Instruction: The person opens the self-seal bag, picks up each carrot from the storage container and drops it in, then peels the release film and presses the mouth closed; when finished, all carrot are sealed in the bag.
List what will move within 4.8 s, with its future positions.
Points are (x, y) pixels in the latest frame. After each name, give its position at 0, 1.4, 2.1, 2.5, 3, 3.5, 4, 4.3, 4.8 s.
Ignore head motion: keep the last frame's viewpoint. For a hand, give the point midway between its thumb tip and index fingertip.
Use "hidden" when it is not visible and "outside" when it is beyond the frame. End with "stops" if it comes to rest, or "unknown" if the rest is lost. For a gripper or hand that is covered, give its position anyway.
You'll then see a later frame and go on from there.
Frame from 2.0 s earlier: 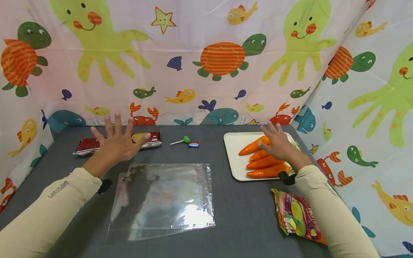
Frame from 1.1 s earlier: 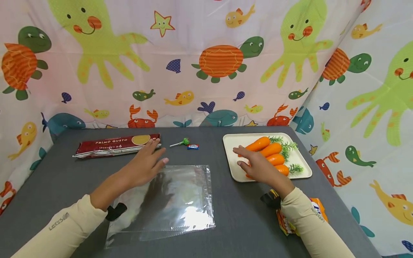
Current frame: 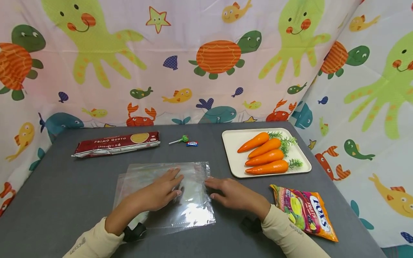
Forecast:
left hand: (184, 182) (193, 188) (187, 185) (182, 181) (180, 177) stops

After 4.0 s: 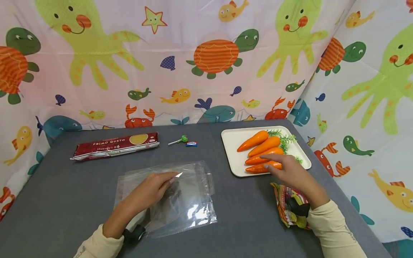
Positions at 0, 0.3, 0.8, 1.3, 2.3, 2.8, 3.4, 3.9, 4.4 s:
orange carrot with green leaves: (265, 168) (265, 168) (265, 168) (268, 166) (265, 165) (263, 164) (252, 161) (240, 163) (230, 167)
right hand: (262, 162) (277, 158) (282, 156) (284, 159) (279, 162) (279, 162) (268, 159) (259, 159) (250, 162)

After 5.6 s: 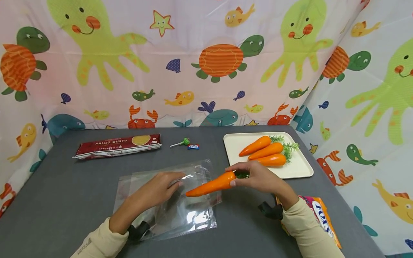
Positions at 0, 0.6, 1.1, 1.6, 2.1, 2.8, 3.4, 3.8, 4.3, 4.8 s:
orange carrot with green leaves: (212, 185) (200, 198) (197, 205) (195, 209) (187, 211) stops
right hand: (229, 177) (215, 185) (211, 190) (210, 193) (206, 197) (223, 174) (252, 163) (262, 158) (277, 154) (281, 153)

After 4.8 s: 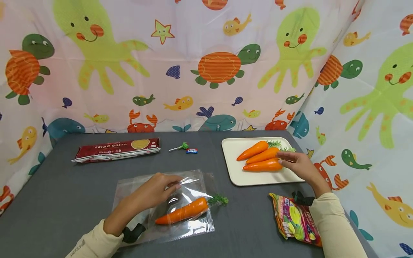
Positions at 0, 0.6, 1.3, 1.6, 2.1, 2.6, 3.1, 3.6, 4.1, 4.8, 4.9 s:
orange carrot with green leaves: (265, 166) (266, 166) (264, 168) (264, 167) (265, 164) (257, 165) (245, 175) (235, 183) (222, 192) (211, 195) (210, 197)
right hand: (278, 157) (277, 159) (273, 165) (273, 165) (274, 163) (267, 162) (256, 169) (247, 177) (235, 184) (223, 188) (221, 190)

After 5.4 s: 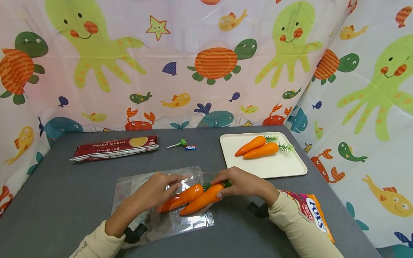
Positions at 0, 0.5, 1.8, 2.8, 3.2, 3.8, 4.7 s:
clear self-seal plastic bag: (167, 202) (167, 203) (166, 204) (167, 203) (168, 205) (175, 199) (190, 191)
orange carrot with green leaves: (204, 199) (197, 204) (196, 208) (194, 206) (194, 204) (196, 196) (205, 190)
left hand: (185, 183) (184, 184) (187, 185) (195, 170) (202, 173) (192, 159) (181, 156)
right hand: (215, 189) (209, 194) (225, 202) (219, 212) (220, 208) (223, 194) (230, 172)

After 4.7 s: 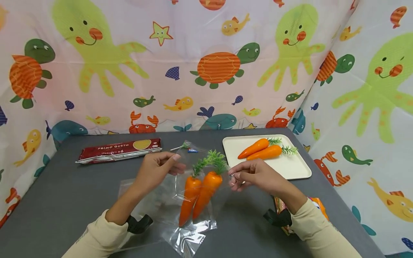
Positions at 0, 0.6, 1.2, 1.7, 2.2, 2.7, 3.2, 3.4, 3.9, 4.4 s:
clear self-seal plastic bag: (192, 193) (197, 190) (194, 188) (185, 191) (183, 194) (182, 193) (181, 194) stops
orange carrot with green leaves: (190, 199) (196, 199) (195, 189) (182, 193) (184, 197) stops
orange carrot with green leaves: (207, 193) (214, 198) (212, 190) (199, 195) (201, 194) (201, 194) (200, 194) (200, 195) stops
left hand: (183, 158) (177, 161) (176, 156) (184, 154) (198, 156) (199, 155) (199, 154) (199, 155) (199, 157) (201, 159)
right hand: (232, 175) (237, 165) (240, 159) (239, 161) (214, 157) (209, 155) (208, 156) (210, 153) (210, 152) (212, 150)

